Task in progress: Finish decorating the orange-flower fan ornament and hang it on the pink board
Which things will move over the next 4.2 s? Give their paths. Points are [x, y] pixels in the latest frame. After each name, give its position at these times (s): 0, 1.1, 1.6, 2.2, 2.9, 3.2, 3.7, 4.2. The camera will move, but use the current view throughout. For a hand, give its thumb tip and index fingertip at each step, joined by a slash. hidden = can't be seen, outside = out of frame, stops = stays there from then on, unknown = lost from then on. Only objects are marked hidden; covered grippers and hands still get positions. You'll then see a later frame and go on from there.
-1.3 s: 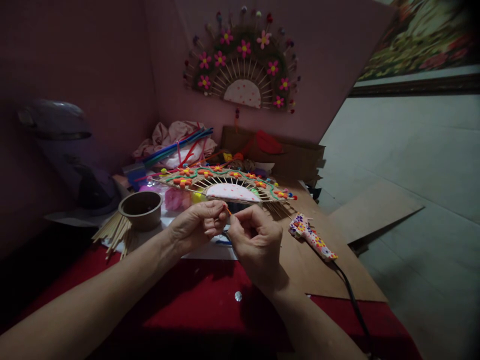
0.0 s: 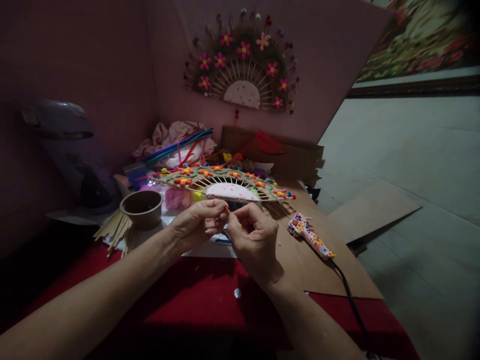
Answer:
red beaded string: [228, 210] [230, 211] [228, 210] [226, 209] [226, 207] [229, 206] [237, 214] [239, 219]
left hand: [229, 208]/[224, 210] [232, 212]/[228, 215] [230, 208]/[225, 215] [229, 200]/[222, 210] [228, 196]/[229, 206] [233, 209]/[235, 219] [236, 218]/[234, 223] [237, 221]/[241, 224]
right hand: [231, 217]/[231, 225] [230, 216]/[231, 224] [229, 218]/[228, 215] [229, 217]/[228, 216] [228, 212]/[230, 215] [233, 208]/[236, 211] [245, 201]/[248, 200] [252, 197]/[254, 197]

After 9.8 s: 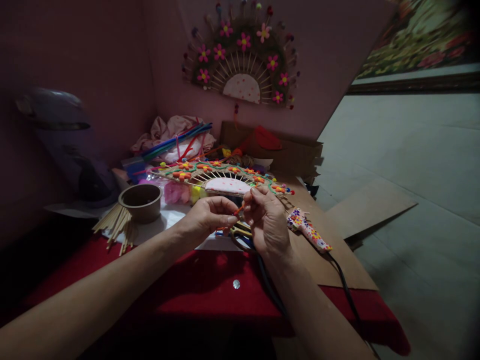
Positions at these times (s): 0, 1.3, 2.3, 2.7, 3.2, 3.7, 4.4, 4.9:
red beaded string: [238, 211] [230, 204] stops
left hand: [242, 220]/[237, 214] [235, 205]/[232, 202] [237, 204]/[231, 202] [234, 204]/[233, 200] [236, 205]/[228, 194] [236, 206]/[228, 196] [233, 203]/[227, 194] [234, 202]/[226, 193]
right hand: [254, 189]/[255, 192] [234, 205]/[232, 208] [235, 204]/[233, 208] [236, 204]/[233, 207] [233, 206]/[231, 206] stops

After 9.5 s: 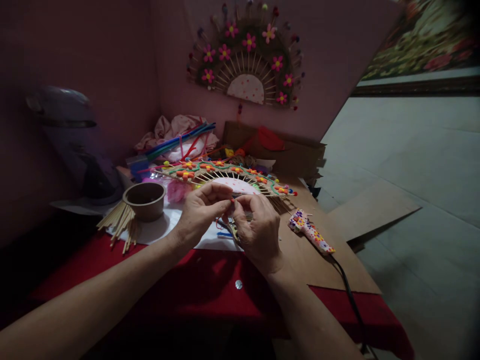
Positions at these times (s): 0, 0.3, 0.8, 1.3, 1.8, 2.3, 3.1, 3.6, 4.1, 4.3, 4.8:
left hand: [238, 203]/[231, 195] [236, 201]/[230, 193] [236, 201]/[230, 192] [236, 200]/[229, 190] [237, 201]/[230, 190] [237, 200]/[229, 189] [234, 199]/[227, 189] [235, 200]/[228, 190] [229, 194]/[222, 186] [228, 194]/[222, 187] [236, 205]/[240, 202]
right hand: [237, 203]/[235, 206] [240, 202]/[237, 205] [238, 203]/[236, 205] [238, 203]/[235, 204] [239, 203]/[237, 204] [237, 203]/[233, 203] [236, 202]/[233, 204] [241, 202]/[238, 202] [222, 207]/[226, 217] [233, 202]/[231, 214] [254, 193]/[246, 195]

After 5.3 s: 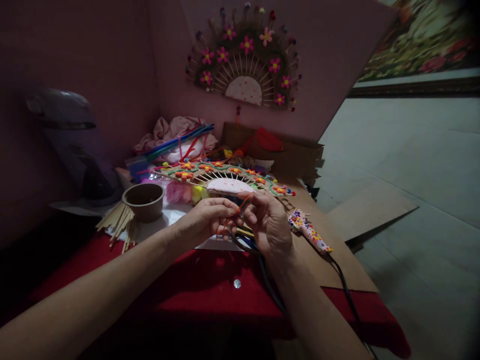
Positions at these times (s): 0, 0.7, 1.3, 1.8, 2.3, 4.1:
red beaded string: [239, 209] [243, 212] [245, 216] [246, 193] [234, 200] [225, 213]
small brown cup of beads: [143, 202] [143, 202] [143, 202] [143, 202] [146, 199] [172, 231]
left hand: [239, 211]/[240, 212] [241, 220]/[240, 213] [239, 224]/[238, 216] [223, 202]/[228, 206] [142, 216]/[152, 217] [167, 247]/[168, 257]
right hand: [256, 193]/[249, 195] [254, 191]/[255, 189] [258, 189]/[264, 185] [245, 195]/[250, 193] [236, 202]/[238, 204] [228, 213]/[231, 213]

